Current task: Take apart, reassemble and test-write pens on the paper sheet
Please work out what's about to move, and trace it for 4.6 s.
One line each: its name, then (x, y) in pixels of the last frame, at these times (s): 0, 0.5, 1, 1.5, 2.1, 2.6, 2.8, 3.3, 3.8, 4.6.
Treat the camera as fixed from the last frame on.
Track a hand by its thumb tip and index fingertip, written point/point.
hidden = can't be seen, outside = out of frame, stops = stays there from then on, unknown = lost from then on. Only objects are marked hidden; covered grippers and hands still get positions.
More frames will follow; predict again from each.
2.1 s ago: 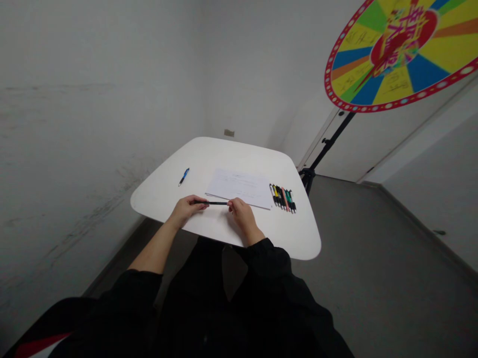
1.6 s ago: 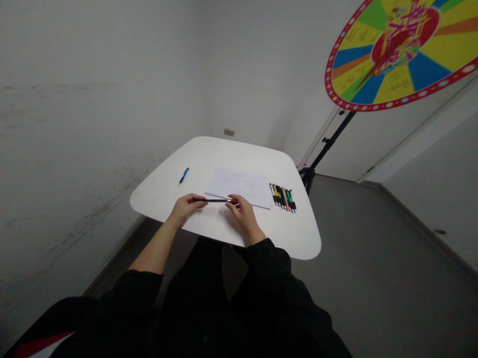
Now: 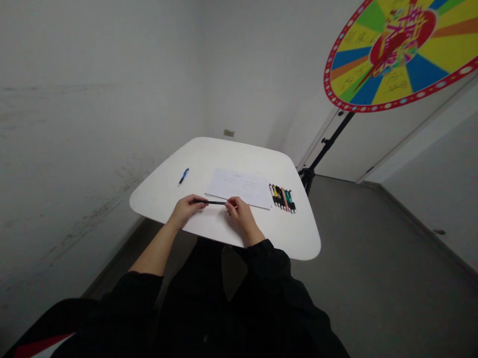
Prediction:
black pen: (214, 202) (214, 202) (213, 202) (214, 202) (214, 203) (223, 200) (249, 194) (254, 197) (254, 196) (259, 197)
right hand: (226, 203)/(226, 205) (228, 204)/(227, 207) (227, 204)/(225, 206) (229, 203)/(228, 204) (225, 205)/(224, 205) (225, 208)/(221, 195) (243, 199)/(262, 184) (250, 197)/(270, 187) stops

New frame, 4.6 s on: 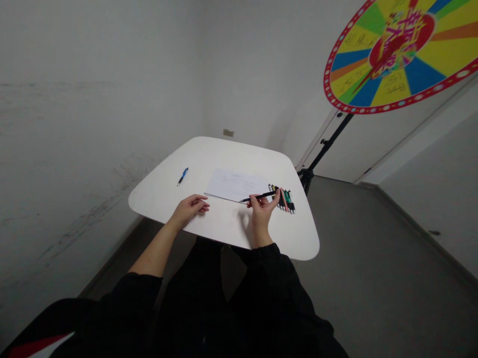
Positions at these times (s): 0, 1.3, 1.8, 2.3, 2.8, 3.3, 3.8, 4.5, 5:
black pen: (258, 197) (269, 191) stops
left hand: (207, 203)/(207, 199) (250, 215)/(251, 205) (254, 213)/(257, 204) stops
right hand: (253, 196)/(273, 188) (259, 190)/(260, 197) stops

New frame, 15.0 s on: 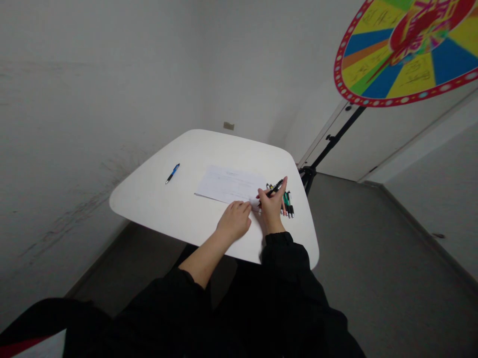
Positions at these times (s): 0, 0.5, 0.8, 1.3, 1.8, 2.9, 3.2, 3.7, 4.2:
black pen: (271, 192) (272, 192) (272, 192) (272, 192) (271, 192) (299, 205) (299, 203) (294, 203) (295, 203)
right hand: (259, 190)/(285, 180) (261, 190)/(286, 180) (261, 190)/(284, 180) (261, 190)/(286, 180) (262, 190)/(281, 179) (298, 203)/(298, 205) (297, 202)/(297, 203) (294, 202)/(294, 204) (296, 199)/(296, 204)

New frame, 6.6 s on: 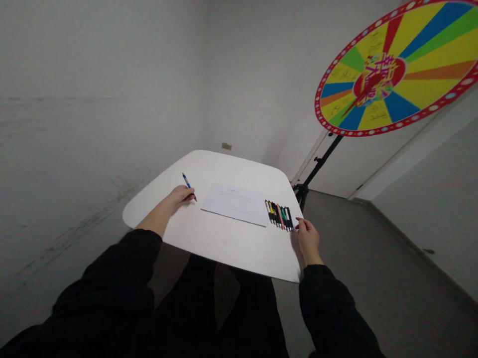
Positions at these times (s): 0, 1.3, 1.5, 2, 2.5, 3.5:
blue pen with black grip: (189, 186) (210, 222) stops
left hand: (197, 191)/(192, 191) (206, 220)/(202, 219) stops
right hand: (300, 219)/(296, 219) (224, 225)/(222, 232) (221, 226)/(221, 233) (224, 225)/(223, 234) (225, 223)/(222, 226) (224, 224)/(222, 229)

